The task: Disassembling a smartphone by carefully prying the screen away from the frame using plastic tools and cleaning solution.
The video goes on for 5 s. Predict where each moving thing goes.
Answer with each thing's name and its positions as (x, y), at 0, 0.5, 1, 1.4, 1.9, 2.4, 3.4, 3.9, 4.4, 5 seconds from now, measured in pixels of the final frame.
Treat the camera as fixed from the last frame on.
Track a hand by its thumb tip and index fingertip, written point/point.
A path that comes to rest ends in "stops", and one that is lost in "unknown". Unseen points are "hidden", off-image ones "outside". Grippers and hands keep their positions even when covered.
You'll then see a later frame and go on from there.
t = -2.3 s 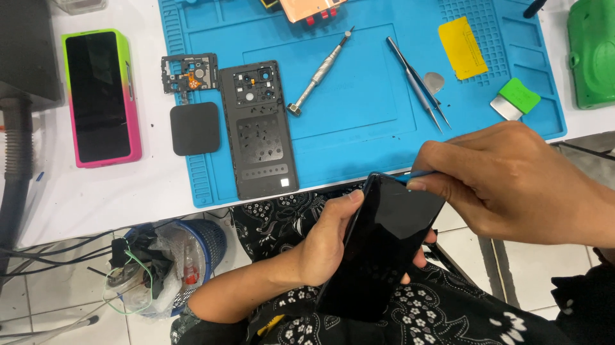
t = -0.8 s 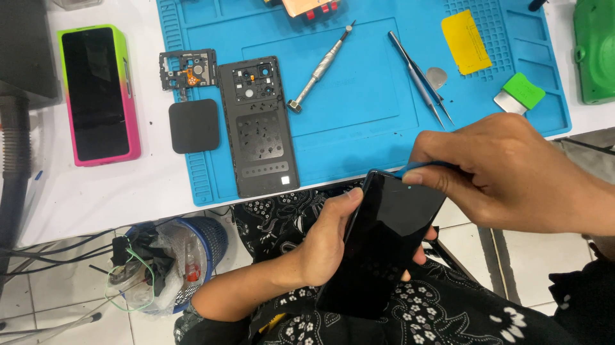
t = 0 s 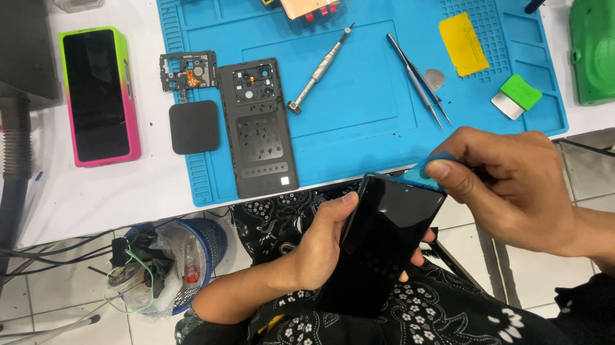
blue plastic pry tool: (429, 168) (429, 179) (425, 182) (420, 182) (417, 183) (414, 184) (434, 181) (422, 191) (428, 194) (439, 196)
left hand: (357, 189)/(424, 204) (357, 193)/(424, 207) (360, 194)/(425, 210) (360, 195)/(426, 219) (362, 195)/(428, 212) (364, 196)/(428, 204) (359, 198)/(423, 209) (361, 200)/(424, 210) (362, 202)/(427, 214) (361, 205)/(427, 219)
right hand: (433, 168)/(440, 184) (428, 190)/(456, 194) (418, 187)/(442, 188) (414, 186)/(440, 189) (414, 182)/(439, 187) (415, 178)/(439, 188) (437, 189)/(439, 190) (427, 197)/(437, 194) (434, 195)/(442, 197) (449, 193)/(450, 194)

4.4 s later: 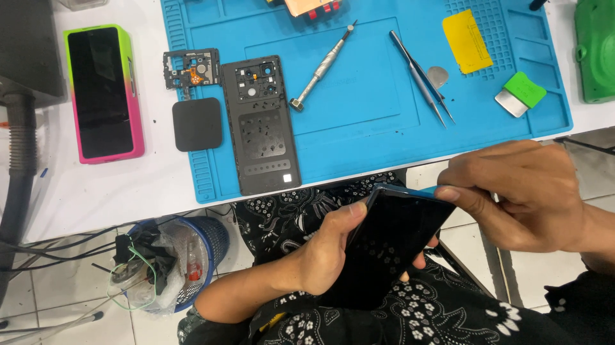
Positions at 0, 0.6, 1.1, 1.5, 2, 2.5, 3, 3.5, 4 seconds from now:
blue plastic pry tool: (430, 191) (442, 193) (451, 196) (431, 199) (427, 199) (427, 198) (429, 195) (425, 196) (419, 199)
right hand: (437, 192)/(445, 194) (452, 190)/(453, 191) (442, 206)/(447, 199) (441, 205)/(449, 204) (435, 204)/(448, 204) (432, 203)/(446, 203) (435, 196)/(446, 198) (432, 199)/(441, 197) (428, 203)/(444, 201)

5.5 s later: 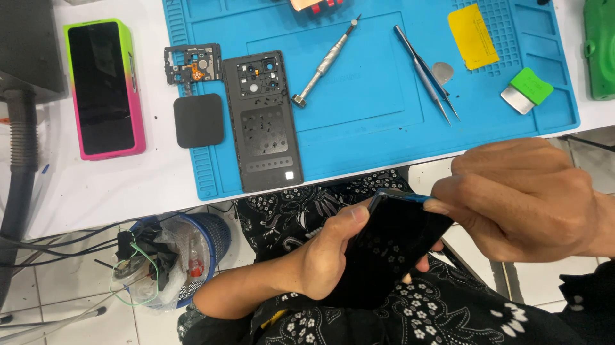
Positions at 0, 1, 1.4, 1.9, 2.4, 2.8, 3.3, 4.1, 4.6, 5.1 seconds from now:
blue plastic pry tool: (421, 197) (417, 198) (422, 199) (418, 197) (442, 184) (437, 188) (434, 193) (435, 199) stops
left hand: (369, 206)/(431, 215) (376, 207)/(432, 225) (375, 210)/(431, 222) (378, 208)/(432, 217) (364, 196)/(418, 209) (364, 200)/(419, 217) (367, 205)/(422, 224) (371, 207)/(424, 219) stops
right hand: (428, 201)/(449, 200) (429, 200)/(448, 201) (436, 204)/(450, 198) (432, 210)/(449, 205) (430, 195)/(435, 192) (430, 201)/(437, 191) (423, 200)/(436, 197) stops

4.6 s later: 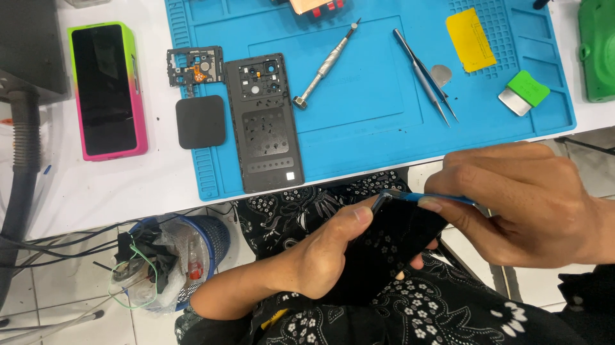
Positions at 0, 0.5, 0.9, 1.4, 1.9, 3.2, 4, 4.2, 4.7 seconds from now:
blue plastic pry tool: (435, 197) (434, 198) (437, 198) (438, 188) (444, 205) (443, 212) (447, 197) (448, 194) (447, 202)
left hand: (374, 205)/(426, 220) (376, 206)/(427, 220) (375, 208)/(427, 227) (378, 208)/(429, 228) (380, 209)/(433, 227) (384, 212)/(441, 223) (376, 209)/(425, 230) stops
right hand: (424, 200)/(437, 201) (423, 198)/(434, 199) (425, 200)/(437, 201) (429, 195)/(439, 190) (433, 215)/(439, 202) (449, 219)/(432, 201) (432, 196)/(450, 202) (439, 192)/(442, 196) (438, 211)/(444, 201)

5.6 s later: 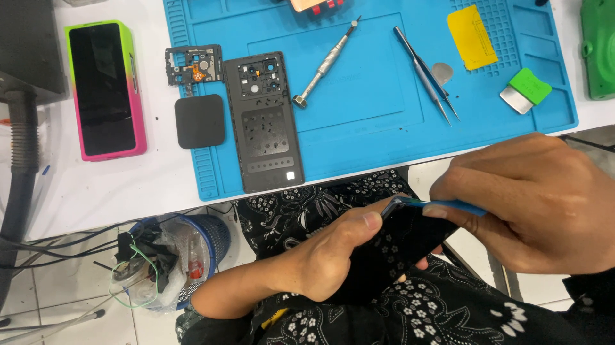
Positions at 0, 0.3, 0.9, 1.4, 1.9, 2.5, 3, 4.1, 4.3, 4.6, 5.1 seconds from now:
blue plastic pry tool: (446, 205) (446, 205) (451, 204) (451, 204) (434, 205) (429, 206) (434, 205) (429, 206) stops
left hand: (383, 209)/(433, 226) (383, 209)/(432, 230) (385, 210)/(437, 230) (388, 211)/(437, 233) (386, 210)/(433, 233) (389, 210)/(437, 236) (389, 210)/(437, 234) (389, 212)/(446, 215) (389, 212)/(447, 216) (391, 212)/(446, 218) (394, 213)/(446, 224)
right hand: (434, 218)/(439, 202) (433, 217)/(439, 202) (437, 214)/(444, 204) (445, 210)/(475, 216) (433, 213)/(446, 204) (441, 210)/(465, 213) (446, 213)/(444, 199) (446, 208)/(458, 210) (444, 209)/(463, 212) (448, 211)/(449, 212) (448, 212)/(448, 214)

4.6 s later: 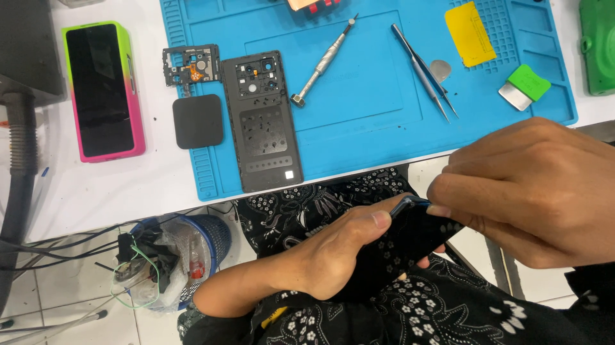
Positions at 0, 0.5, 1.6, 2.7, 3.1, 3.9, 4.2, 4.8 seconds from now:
blue plastic pry tool: (425, 203) (425, 204) (426, 203) (431, 205) (437, 207) (437, 208) (431, 205) (436, 205)
left hand: (389, 209)/(445, 215) (392, 211)/(444, 222) (389, 208)/(440, 227) (393, 211)/(449, 218) (398, 211)/(452, 220) (398, 209)/(448, 229) (395, 209)/(444, 228) (389, 208)/(438, 229)
right hand: (447, 208)/(447, 210) (446, 209)/(447, 211) (435, 205)/(440, 200) (460, 212)/(444, 209) (457, 212)/(457, 214) (453, 213)/(467, 216) (447, 215)/(466, 217) (448, 208)/(444, 200)

